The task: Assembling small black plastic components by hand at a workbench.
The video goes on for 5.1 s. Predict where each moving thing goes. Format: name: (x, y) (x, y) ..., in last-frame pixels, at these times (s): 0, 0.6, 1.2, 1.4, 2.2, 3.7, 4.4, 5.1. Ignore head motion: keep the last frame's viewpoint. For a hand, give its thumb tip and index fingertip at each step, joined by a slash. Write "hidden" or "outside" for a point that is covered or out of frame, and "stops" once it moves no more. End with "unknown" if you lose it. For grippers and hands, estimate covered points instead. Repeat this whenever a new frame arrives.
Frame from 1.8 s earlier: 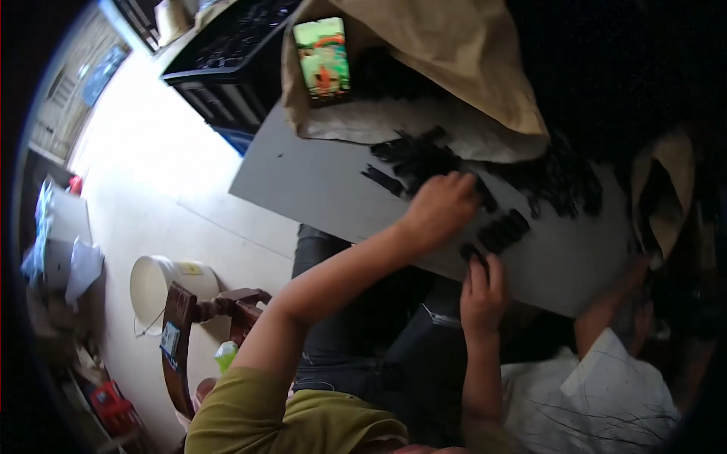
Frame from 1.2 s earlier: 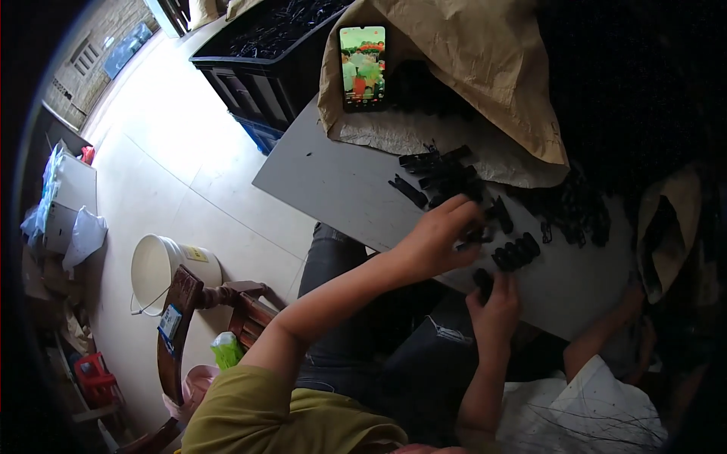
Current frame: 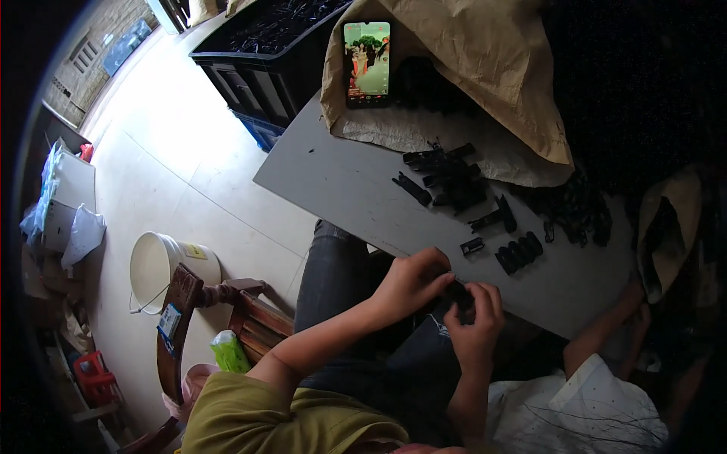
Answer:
short black plastic clip: (505, 262) (505, 262) (505, 262) (500, 262) (464, 293) (456, 308) hidden hidden
long black plastic piece: (413, 188) (413, 188) (413, 188) (402, 185) (438, 270) (437, 290) hidden hidden
short black plastic clip: (516, 255) (516, 255) (516, 255) (516, 255) (516, 255) (516, 255) (504, 266) (475, 283)
long black plastic piece: hidden hidden hidden hidden hidden hidden (439, 201) (448, 272)
left hand: (450, 278)/(447, 270) (448, 299)/(453, 278) (415, 235)/(418, 224) (410, 212)/(420, 194) (451, 267)/(450, 260) (442, 296)/(457, 273) (441, 212)/(429, 196) (444, 279)/(452, 261)
right hand: (456, 306)/(468, 285) (450, 310)/(464, 291) (494, 278)/(503, 269) (498, 273)/(505, 264) (453, 295)/(467, 272) (445, 316)/(453, 309) (499, 270)/(511, 263) (468, 288)/(477, 265)

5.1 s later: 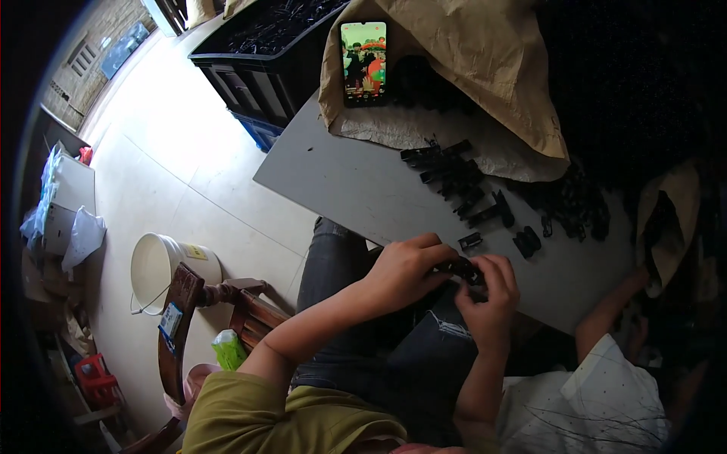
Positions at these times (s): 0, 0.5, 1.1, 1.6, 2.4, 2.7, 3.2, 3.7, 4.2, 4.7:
short black plastic clip: (474, 277) (476, 295) (468, 300) hidden hidden hidden hidden hidden hidden hidden
long black plastic piece: (448, 267) (441, 275) (437, 279) hidden hidden hidden hidden hidden hidden hidden
short black plastic clip: (523, 245) (523, 245) (523, 245) (523, 245) (481, 263) (483, 281) (485, 289) hidden hidden hidden
long black plastic piece: hidden hidden hidden hidden (448, 245) (454, 262) (462, 271) hidden hidden hidden
short black plastic clip: (532, 238) (532, 238) (532, 238) (532, 238) (532, 238) (532, 238) (532, 238) (534, 239) (509, 266) (484, 284)
long black plastic piece: hidden hidden hidden hidden hidden hidden hidden hidden (475, 242) (461, 270)
left hand: (443, 273)/(451, 256) (447, 288)/(457, 268) (450, 288)/(457, 267) (439, 277)/(443, 264) (446, 256)/(460, 237) (457, 271)/(471, 251) (463, 283)/(480, 257) (473, 220)/(480, 203) (480, 254)/(488, 232) (466, 280)/(483, 255)
right hand: (468, 282)/(476, 260) (469, 298)/(472, 274) (449, 302)/(468, 275) (511, 271)/(519, 263) (472, 268)/(482, 247) (473, 286)/(482, 262) (467, 295)/(481, 284) (532, 243)/(542, 232) (503, 272)/(514, 253) (475, 293)/(482, 265)

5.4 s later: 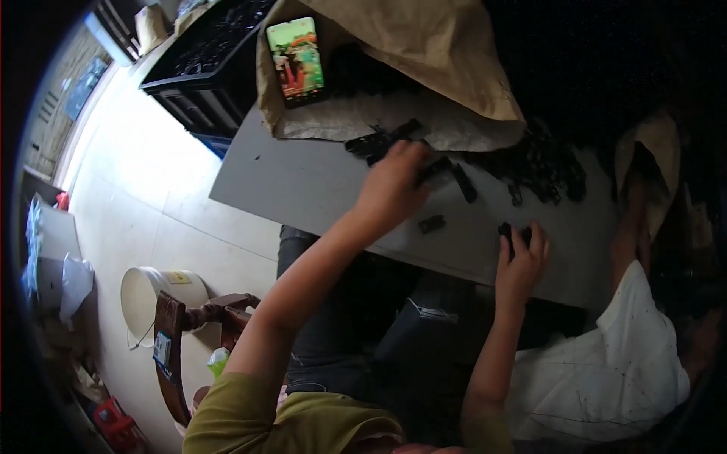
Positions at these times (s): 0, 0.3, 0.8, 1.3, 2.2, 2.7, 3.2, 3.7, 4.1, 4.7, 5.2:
short black plastic clip: (505, 236) (471, 248) (454, 260) (451, 294) hidden hidden hidden hidden hidden hidden hidden
long black plastic piece: (435, 169) (441, 167) (425, 245) (416, 277) hidden hidden hidden hidden hidden hidden hidden
short black plastic clip: (522, 242) (522, 242) (522, 242) (522, 242) (472, 234) (460, 255) (444, 281) (446, 286) (454, 291) hidden hidden
long black plastic piece: hidden hidden hidden hidden (410, 167) (408, 247) (414, 261) (417, 270) (421, 276) hidden hidden
short black plastic clip: (531, 243) (531, 243) (531, 243) (531, 243) (484, 228) (484, 227) (484, 227) (484, 227) (484, 227) (485, 227) (471, 248)
long black plastic piece: hidden hidden hidden hidden hidden (414, 148) (414, 148) (414, 148) (414, 148) (418, 160) (422, 171)
short black plastic clip: (540, 244) (540, 244) (540, 244) (540, 244) (492, 225) stops
left hand: (421, 183)/(421, 160) (427, 180)/(429, 164) (432, 260)/(444, 228) (422, 289)/(434, 268) (405, 190)/(410, 175) (408, 254)/(417, 232) (417, 273)/(425, 249) (423, 284)/(433, 258) (427, 285)/(436, 261) (424, 158)/(427, 141) (436, 175)/(440, 150)
right hand: (505, 238)/(520, 225) (470, 250)/(483, 234) (448, 265)/(455, 241) (428, 297)/(441, 286) (471, 250)/(481, 220) (460, 263)/(466, 242) (443, 284)/(445, 259) (445, 289)/(448, 262) (435, 293)/(446, 280) (487, 234)/(497, 218) (469, 250)/(479, 235)

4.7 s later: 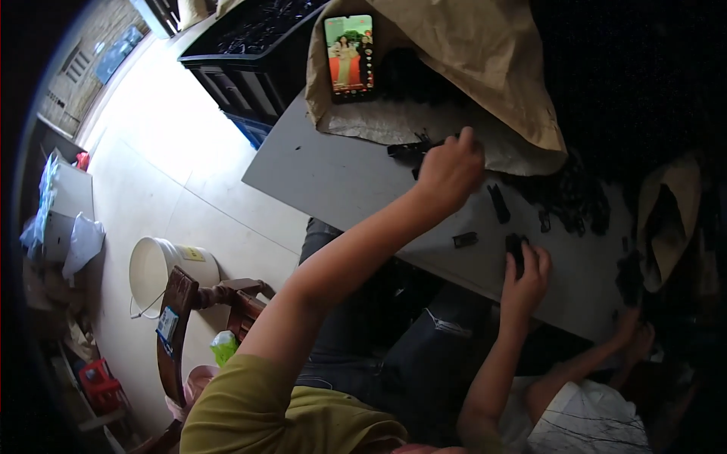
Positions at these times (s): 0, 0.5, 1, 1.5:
short black plastic clip: (513, 250) (498, 267) (472, 272) (477, 293)
long black plastic piece: (464, 175) (468, 187) (447, 247) (452, 269)
left hand: (465, 174)/(470, 158) (478, 193)/(485, 169) (457, 248)/(464, 236) (448, 278)/(457, 254)
right hand: (513, 257)/(525, 242) (494, 269)/(507, 256) (466, 277)/(475, 252) (452, 291)/(466, 276)

